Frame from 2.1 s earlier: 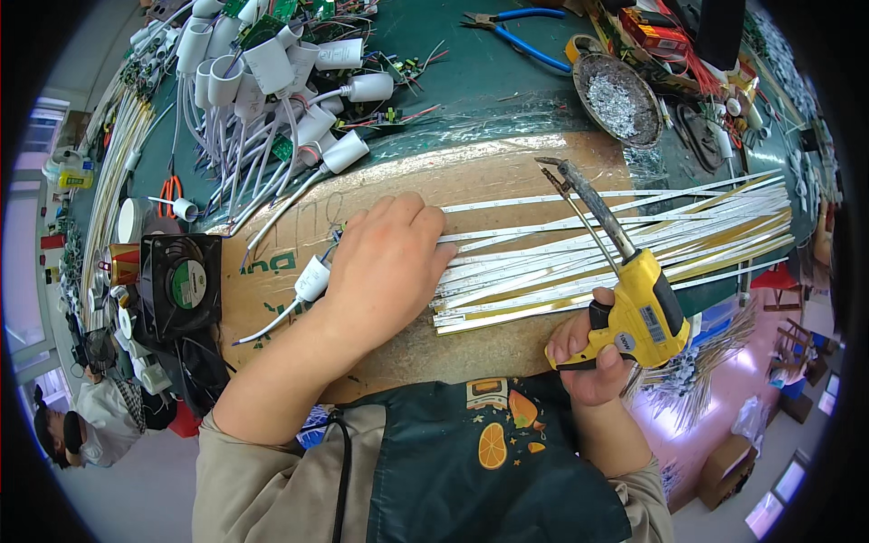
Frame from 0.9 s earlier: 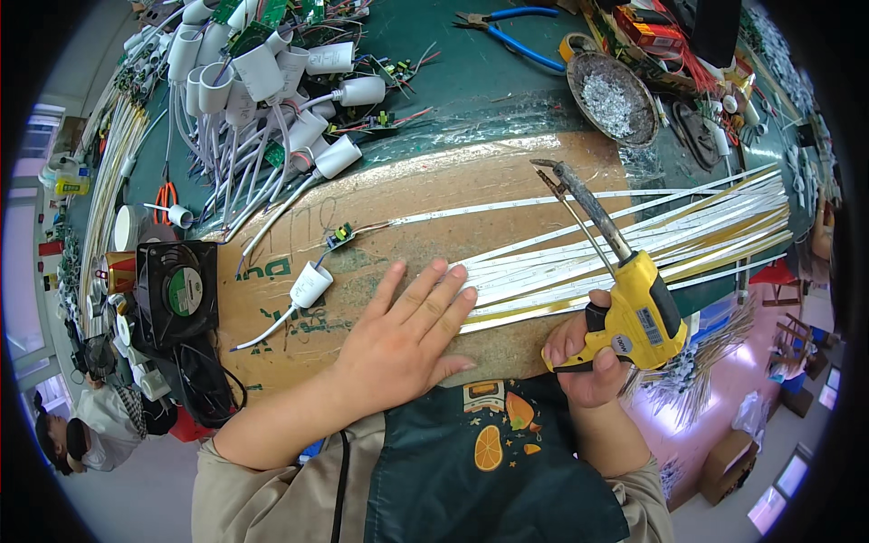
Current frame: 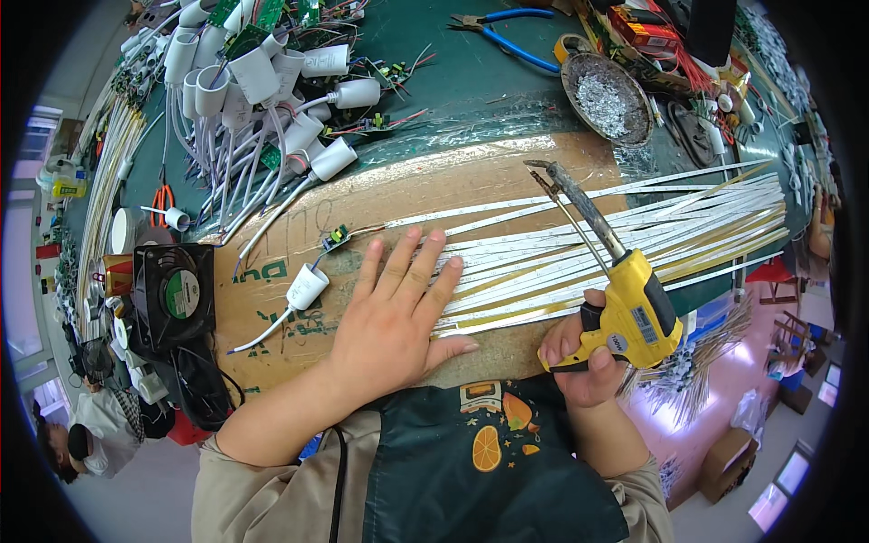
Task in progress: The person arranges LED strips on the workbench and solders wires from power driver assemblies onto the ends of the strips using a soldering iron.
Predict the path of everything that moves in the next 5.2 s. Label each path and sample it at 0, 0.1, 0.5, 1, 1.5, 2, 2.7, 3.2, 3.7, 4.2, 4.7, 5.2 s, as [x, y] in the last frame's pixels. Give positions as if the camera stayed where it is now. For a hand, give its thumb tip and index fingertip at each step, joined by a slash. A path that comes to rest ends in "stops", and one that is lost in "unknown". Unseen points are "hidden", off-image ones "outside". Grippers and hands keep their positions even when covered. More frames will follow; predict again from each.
white driver assembly with LED strip: [307, 286] [307, 286] [307, 286] [335, 239] [304, 265] stops
white driver assembly with green board: [254, 75] [254, 75] [254, 75] [254, 75] [254, 75] [256, 65] [257, 116] hidden hidden hidden hidden hidden
left hand: [466, 348]/[455, 263] [467, 353]/[457, 267] [460, 366]/[462, 284] [346, 248]/[336, 219] [318, 170]/[296, 157] [287, 87]/[250, 53] [274, 139]/[249, 118] [336, 159]/[334, 110] [331, 129]/[336, 71] [350, 195]/[344, 171] [308, 187]/[277, 163] [304, 185]/[272, 170]

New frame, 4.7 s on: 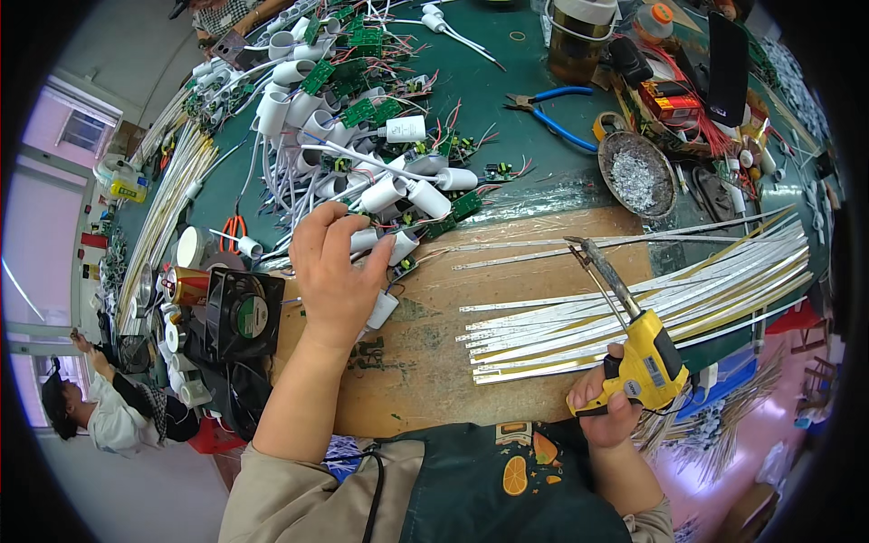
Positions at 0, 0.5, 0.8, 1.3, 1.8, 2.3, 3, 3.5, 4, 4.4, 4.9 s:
yellow soldering gun: [650, 354] [651, 354] [653, 355] [653, 356] [651, 356] [642, 354] [582, 378] [580, 373] stops
single white LED strip: [623, 242] [623, 242] [623, 242] [623, 242] [633, 252] stops
white driver assembly with green board: hidden hidden hidden [419, 239] [388, 283] [364, 275] stops
left hand: [384, 242]/[362, 219] [380, 240]/[354, 224] [382, 237]/[373, 225] [422, 269]/[432, 256] [461, 318]/[474, 301] [434, 312]/[449, 297] stops
right hand: [617, 394]/[610, 341] [618, 394]/[611, 341] [619, 394]/[611, 341] [621, 396]/[612, 341] [617, 397]/[610, 342] [608, 402]/[602, 341] [552, 432]/[553, 409] [547, 431]/[552, 393] [549, 429]/[551, 401] [556, 427]/[553, 387] [557, 424]/[552, 391]

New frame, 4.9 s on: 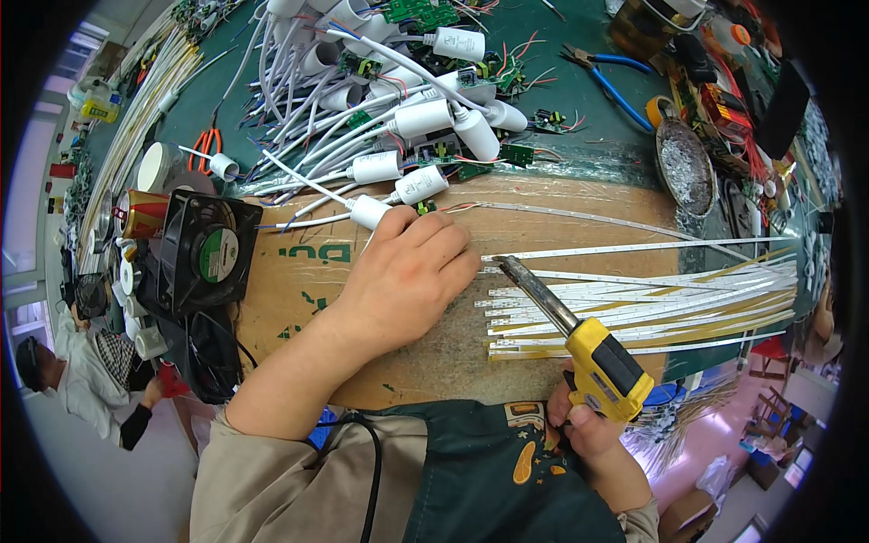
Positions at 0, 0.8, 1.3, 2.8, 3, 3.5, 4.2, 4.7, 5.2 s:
yellow soldering gun: [600, 357] [594, 356] [592, 357] [588, 353] [590, 353] [538, 340] [544, 334] [545, 350] [585, 356]
right hand: [569, 413]/[562, 373] [566, 408]/[558, 388] [561, 411]/[555, 368] [557, 408]/[552, 367] [558, 409]/[554, 359] [527, 396]/[524, 354] [524, 392]/[528, 347] [528, 400]/[531, 378] [553, 411]/[550, 364]

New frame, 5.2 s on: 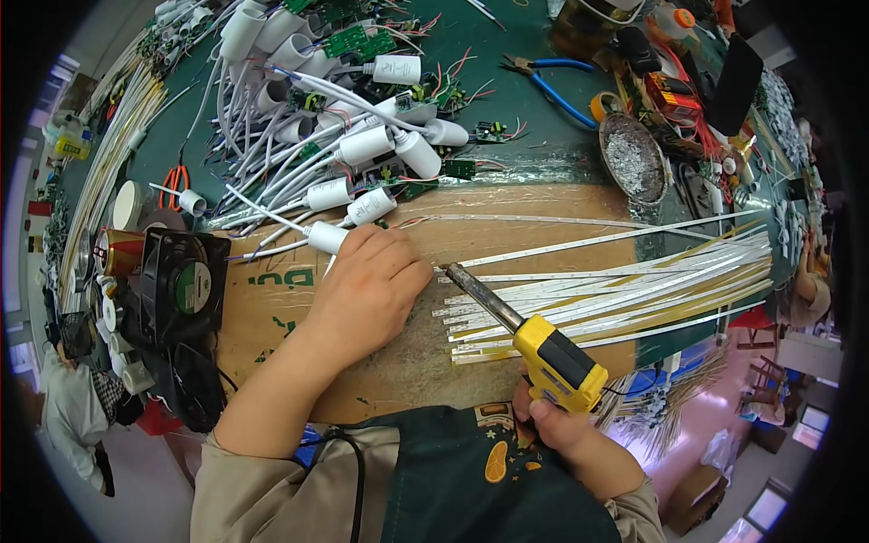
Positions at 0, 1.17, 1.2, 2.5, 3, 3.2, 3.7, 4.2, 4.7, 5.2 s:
yellow soldering gun: [550, 353] [581, 352] [581, 353] [555, 354] [552, 353] stops
right hand: [524, 409]/[518, 365] [559, 404]/[548, 352] [558, 405]/[547, 352] [528, 405]/[529, 361] [526, 404]/[529, 358] [528, 402]/[530, 357] [528, 401]/[526, 360] [528, 402]/[528, 357] [529, 408]/[521, 366] [523, 404]/[520, 364]

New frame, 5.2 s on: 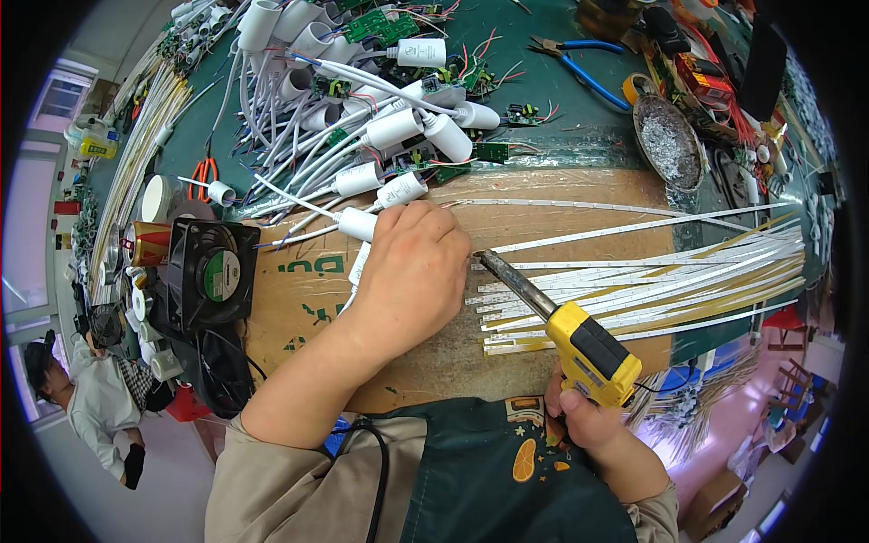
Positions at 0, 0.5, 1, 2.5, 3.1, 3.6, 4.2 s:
yellow soldering gun: [582, 342] [627, 336] [650, 330] [650, 330] [654, 332] [654, 331] [639, 338]
white driver assembly with cable: hidden hidden hidden hidden [265, 137] [324, 293] [318, 297]
left hand: [457, 261]/[460, 253] [458, 259]/[459, 254] [457, 260]/[459, 254] [437, 186]/[430, 173] [232, 135]/[220, 113] [441, 291]/[460, 274] [441, 290]/[462, 273]
right hand: [555, 398]/[554, 356] [594, 395]/[586, 335] [617, 382]/[608, 316] [618, 381]/[608, 315] [616, 383]/[607, 316] [617, 383]/[610, 316] [602, 392]/[601, 324]

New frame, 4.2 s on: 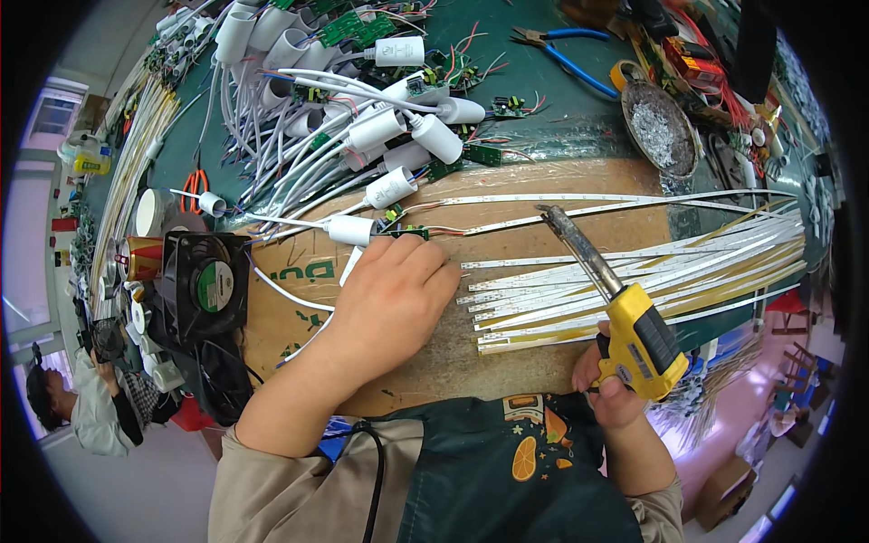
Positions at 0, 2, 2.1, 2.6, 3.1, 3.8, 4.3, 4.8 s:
yellow soldering gun: [638, 331] [590, 348] [597, 348] [597, 349] [546, 328] [545, 319] stops
right hand: [601, 388]/[599, 318] [563, 408]/[560, 353] [569, 407]/[562, 366] [566, 402]/[563, 366] [535, 381]/[535, 346] [534, 373]/[535, 326] stops

